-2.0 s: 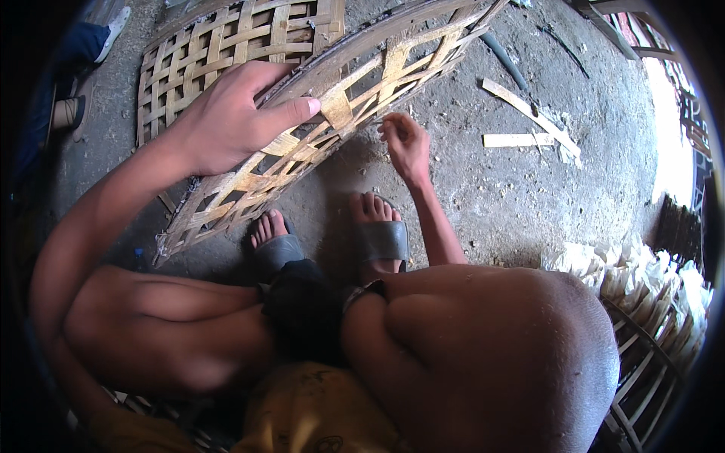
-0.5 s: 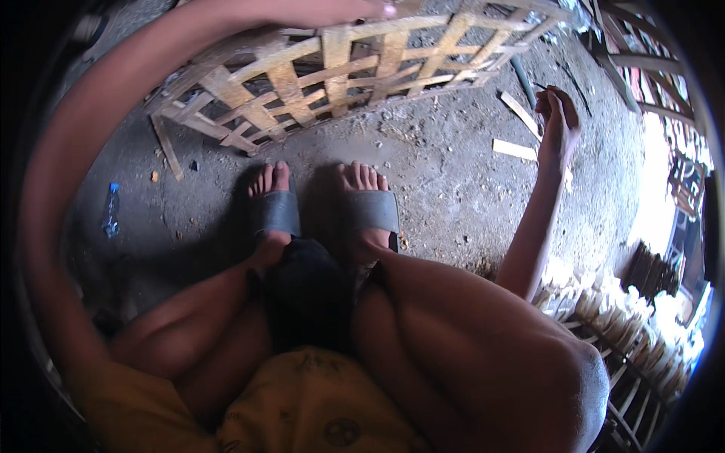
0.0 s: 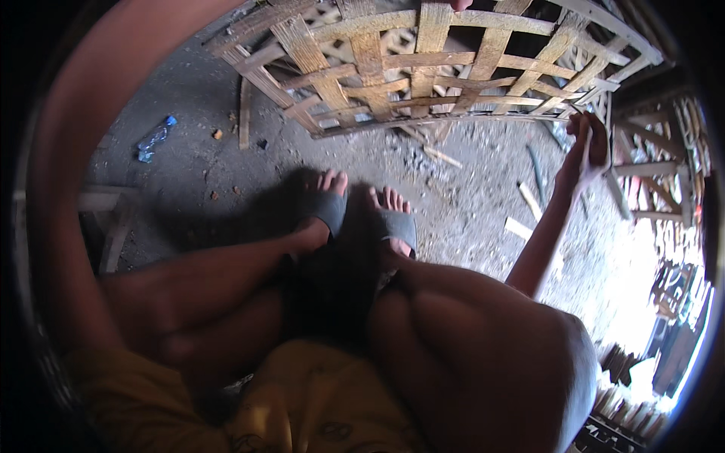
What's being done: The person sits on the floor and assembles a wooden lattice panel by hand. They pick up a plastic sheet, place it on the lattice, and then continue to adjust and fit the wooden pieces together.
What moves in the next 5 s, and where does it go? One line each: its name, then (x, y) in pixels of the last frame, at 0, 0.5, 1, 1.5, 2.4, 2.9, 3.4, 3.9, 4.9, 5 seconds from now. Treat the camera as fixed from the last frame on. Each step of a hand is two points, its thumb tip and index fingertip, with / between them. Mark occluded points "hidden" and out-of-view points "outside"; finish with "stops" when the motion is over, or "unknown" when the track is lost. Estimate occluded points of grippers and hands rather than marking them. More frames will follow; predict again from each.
woven bamboo lattice panel: (425, 62) outside outside outside (361, 17) (338, 23) (336, 19) (339, 21) (349, 18) (349, 15)

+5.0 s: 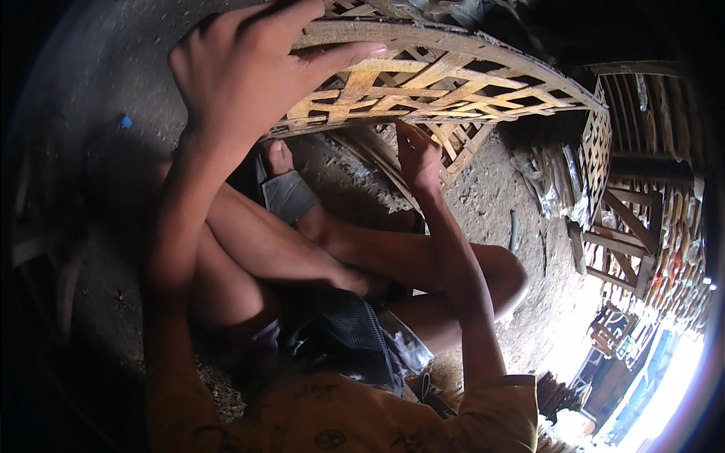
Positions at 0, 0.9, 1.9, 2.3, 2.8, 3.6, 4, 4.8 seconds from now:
woven bamboo lattice panel: (408, 77) (416, 80) (432, 96) (427, 90) (435, 101) (417, 75) (424, 81) (447, 102)
left hand: (359, 49)/(315, 13) (352, 49)/(308, 9) (363, 60)/(321, 13) (358, 55)/(321, 10) (368, 63)/(330, 17) (332, 40)/(275, 5) (342, 44)/(291, 14) (372, 57)/(324, 27)
right hand: (400, 131)/(396, 121) (437, 128)/(438, 124) (428, 132)/(429, 128) (425, 132)/(426, 126) (415, 135)/(406, 130) (431, 123)/(429, 116) (431, 125)/(431, 116) (421, 122)/(417, 122)

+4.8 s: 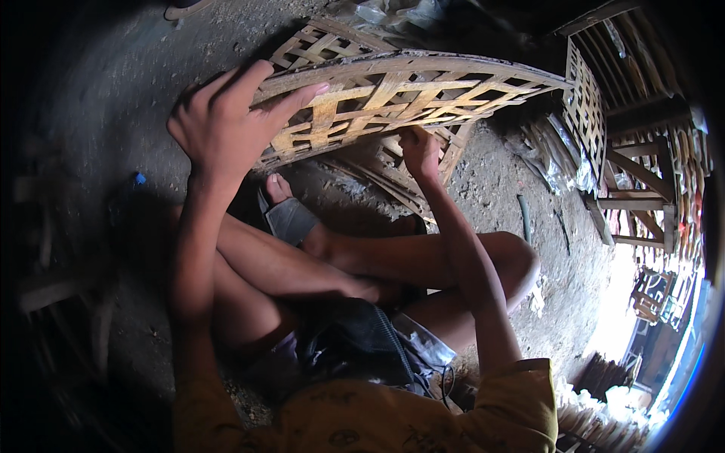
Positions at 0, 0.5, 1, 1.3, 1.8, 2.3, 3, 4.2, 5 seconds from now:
woven bamboo lattice panel: (387, 104) (389, 106) (378, 96) (383, 99) (381, 95) (406, 104) (383, 125) (455, 155) (448, 161)
left hand: (314, 87)/(269, 75) (315, 91)/(269, 74) (295, 83)/(247, 70) (301, 87)/(254, 71) (298, 84)/(253, 70) (291, 79)/(253, 72) (264, 133)/(257, 127) (338, 176)/(337, 165) (349, 190)/(347, 181)
right hand: (402, 130)/(400, 131) (402, 131)/(401, 134) (403, 130)/(403, 128) (401, 134)/(397, 134) (392, 139)/(390, 133) (395, 145)/(396, 143) (387, 157)/(394, 155) (440, 210)/(448, 194) (442, 214)/(430, 206)

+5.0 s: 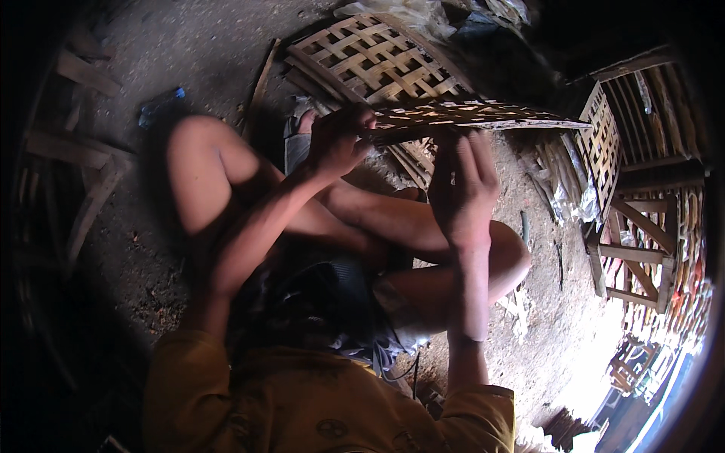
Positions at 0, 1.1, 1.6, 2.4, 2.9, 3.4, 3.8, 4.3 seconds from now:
woven bamboo lattice panel: (459, 117) (461, 117) (469, 113) (466, 115) (468, 113) (474, 110) (472, 107) (499, 94)
left hand: (367, 138)/(367, 124) (367, 139)/(367, 124) (371, 134)/(366, 121) (367, 130)/(367, 117) (371, 132)/(369, 120) (374, 128)/(371, 117) (376, 124)/(368, 109) (411, 91)/(414, 60)
right hand: (445, 147)/(435, 132) (439, 149)/(423, 132) (439, 153)/(436, 133) (444, 151)/(443, 132) (442, 150)/(446, 128) (443, 145)/(447, 135) (470, 137)/(468, 121) (483, 133)/(486, 119)

